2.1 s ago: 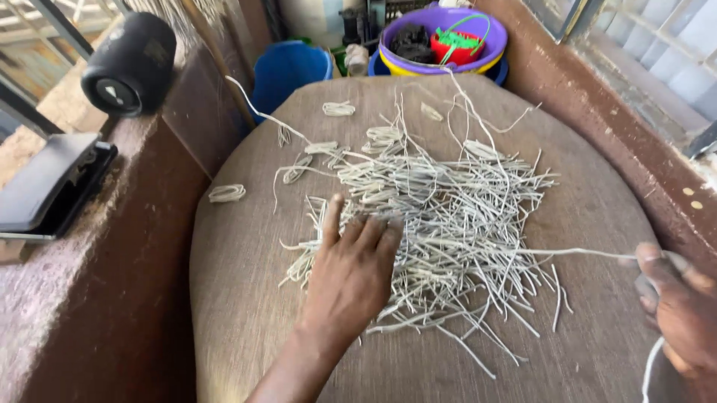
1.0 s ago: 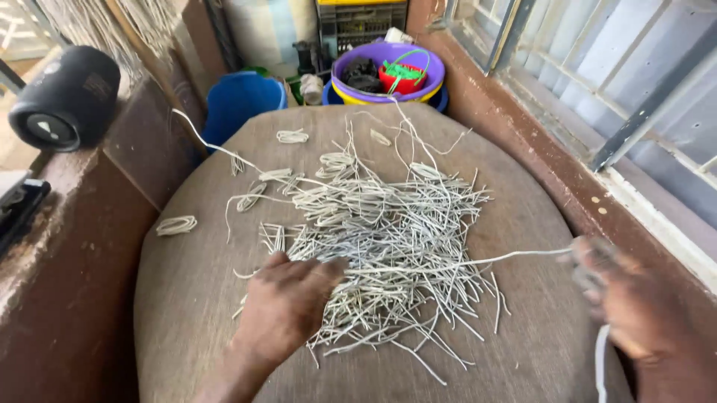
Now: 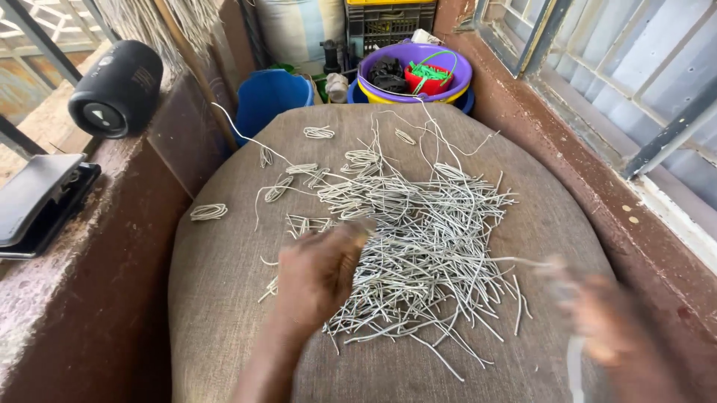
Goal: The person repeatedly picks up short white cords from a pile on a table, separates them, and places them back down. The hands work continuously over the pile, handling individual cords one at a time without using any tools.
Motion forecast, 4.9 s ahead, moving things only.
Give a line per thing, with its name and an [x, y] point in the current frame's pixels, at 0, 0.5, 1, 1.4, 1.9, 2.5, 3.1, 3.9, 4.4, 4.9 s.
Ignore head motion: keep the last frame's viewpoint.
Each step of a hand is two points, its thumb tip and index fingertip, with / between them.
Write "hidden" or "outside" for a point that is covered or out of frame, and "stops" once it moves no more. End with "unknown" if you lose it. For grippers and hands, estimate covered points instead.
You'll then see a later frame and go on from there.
long white cord: [540, 264] [556, 257] [564, 254] [514, 280] [487, 275] [494, 275] [537, 254] [543, 255] [538, 261] [497, 280]
left hand: [358, 238]/[377, 233] [365, 249]/[388, 215] [414, 256]/[411, 255] [415, 235]/[427, 222] [408, 249]/[431, 240] [420, 265]/[434, 247] [363, 234]/[371, 211] [426, 273]/[420, 276] [404, 279]/[411, 299] [417, 275]/[428, 252]
right hand: [560, 261]/[540, 272] [574, 253]/[563, 267] [585, 252]/[560, 266] [527, 272]/[509, 289] [490, 273]/[476, 297] [509, 272]/[491, 291] [560, 248]/[538, 263] [571, 251]/[541, 266] [560, 261]/[533, 279] [508, 278]/[487, 288]

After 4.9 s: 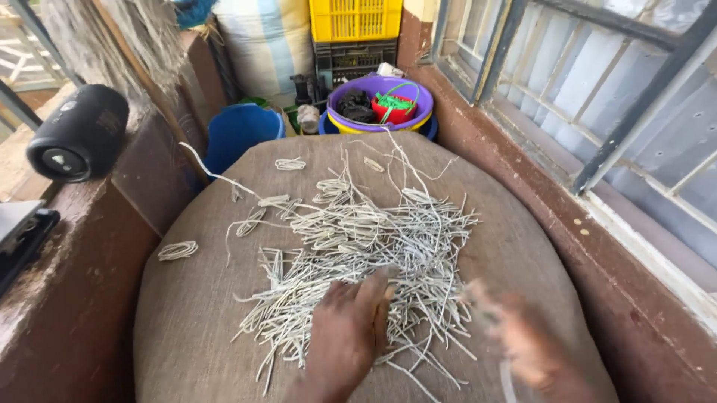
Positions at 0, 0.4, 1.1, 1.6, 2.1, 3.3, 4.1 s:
long white cord: [466, 291] [449, 291] [480, 262] [460, 261] [454, 257] [455, 261] [429, 274]
left hand: [389, 293]/[399, 270] [403, 291]/[395, 268] [333, 276]/[344, 299] [397, 279]/[406, 275] [409, 271]/[423, 263] [405, 286]/[412, 257] [360, 294]/[387, 278]
right hand: [478, 287]/[460, 299] [457, 287]/[442, 308] [500, 264]/[473, 277] [473, 258]/[453, 274] [464, 254]/[447, 283] [475, 264]/[458, 259] [447, 274]/[426, 292]

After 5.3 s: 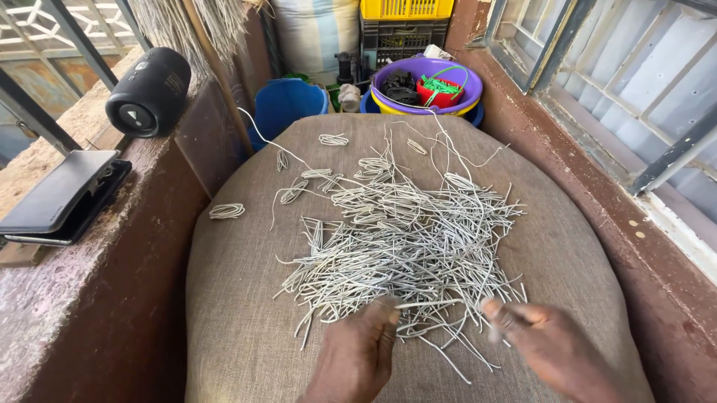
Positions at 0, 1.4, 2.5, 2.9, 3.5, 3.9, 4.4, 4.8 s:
long white cord: [454, 302] [473, 270] [436, 326] [474, 303] [432, 313] [465, 309] [461, 320] [448, 322]
left hand: [400, 316]/[402, 298] [392, 256]/[401, 223] [394, 300]/[424, 282] [425, 312]/[445, 287] [384, 309]/[395, 270] [417, 322]/[439, 288] [425, 329]/[451, 315] [415, 311]/[443, 287]
right hand: [490, 309]/[494, 349] [479, 276]/[534, 305] [445, 322]/[439, 337] [495, 309]/[558, 328] [451, 324]/[474, 348] [491, 330]/[494, 331] [489, 338]/[494, 344] [464, 342]/[450, 347]

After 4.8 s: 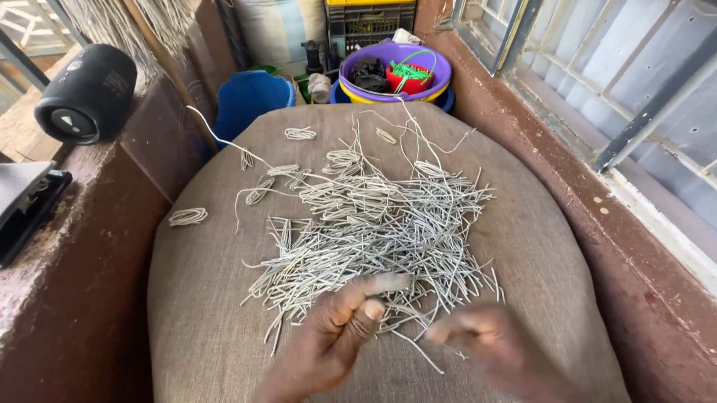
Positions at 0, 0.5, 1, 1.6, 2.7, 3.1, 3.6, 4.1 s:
long white cord: [417, 316] [417, 323] [426, 287] [432, 284] [413, 300] [409, 300] [396, 312] [406, 302]
left hand: [379, 310]/[409, 281] [378, 319]/[403, 292] [365, 260]/[367, 237] [411, 293]/[406, 288] [405, 313]/[402, 319] [397, 301]/[403, 309] [380, 310]/[386, 317] [392, 307]/[398, 313]
right hand: [435, 334]/[424, 339] [437, 341]/[432, 363] [445, 305]/[435, 313] [451, 290]/[490, 318] [432, 297]/[442, 322] [422, 317]/[404, 329] [407, 317]/[396, 355] [421, 311]/[429, 360]

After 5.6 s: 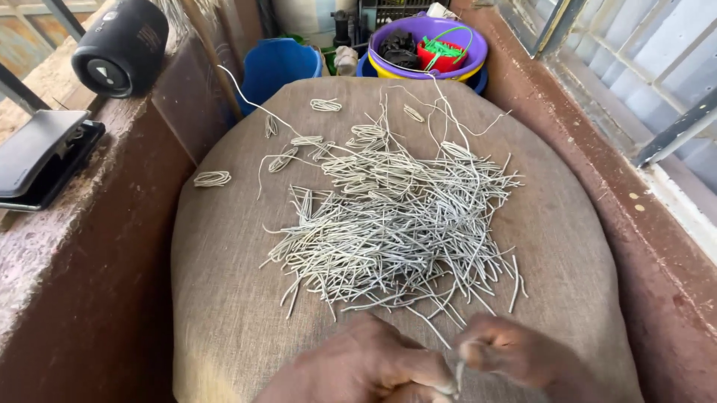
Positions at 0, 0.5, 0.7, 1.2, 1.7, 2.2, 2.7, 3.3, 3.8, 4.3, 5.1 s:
long white cord: [459, 369] [419, 247] [402, 223] [383, 218] [372, 220] [399, 232] [390, 225] [391, 228] [388, 226] [378, 225] [393, 222]
left hand: outside [401, 243]/[401, 205] [387, 229]/[394, 211] [369, 225]/[371, 223] [368, 226]/[377, 217] [388, 245]/[392, 235] [377, 237]/[385, 218] [374, 242]/[383, 214] [373, 241]/[383, 220] [369, 234]/[371, 221] [364, 226]/[357, 201]
right hand: [468, 354]/[490, 376] [419, 259]/[408, 241] [408, 246]/[391, 204] [395, 222]/[399, 224] [383, 225]/[386, 253] [415, 216]/[420, 253] [409, 218]/[414, 250] [405, 219]/[418, 253] [403, 215]/[418, 249] [395, 224]/[395, 249] [391, 228]/[392, 226]

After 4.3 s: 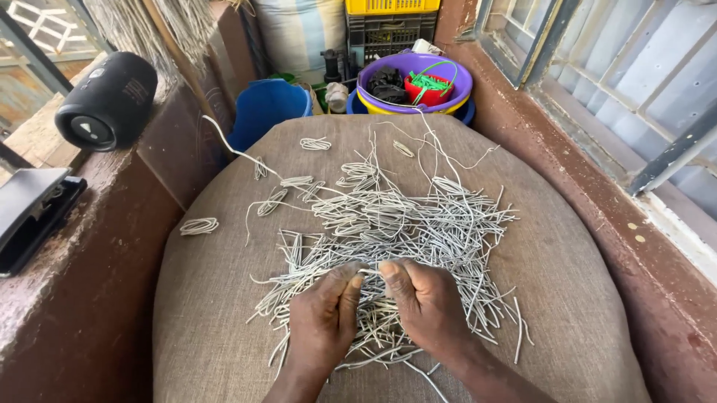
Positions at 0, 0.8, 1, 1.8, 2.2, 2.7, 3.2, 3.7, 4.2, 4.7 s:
long white cord: [370, 271] [386, 266] [386, 275] hidden hidden hidden hidden hidden hidden hidden
long wavy white cord: [443, 153] [443, 153] [443, 153] [443, 153] [443, 153] [470, 171] [464, 171] [430, 173] [451, 165] [443, 128]
left hand: [360, 282]/[362, 266] [355, 271]/[348, 245] [342, 273]/[345, 239] [331, 274]/[336, 244] [338, 277]/[347, 250] [338, 278]/[348, 252] [343, 279]/[354, 256] [364, 283]/[365, 262] [364, 282]/[367, 262] [369, 289]/[370, 263]
right hand: [386, 271]/[388, 296] [384, 273]/[385, 270] [379, 284]/[380, 271] [459, 226]/[460, 220] [470, 232]/[481, 224] [490, 228]/[486, 207] [465, 221]/[476, 197] [471, 227]/[479, 196] [482, 220]/[470, 201] [509, 214]/[499, 186]

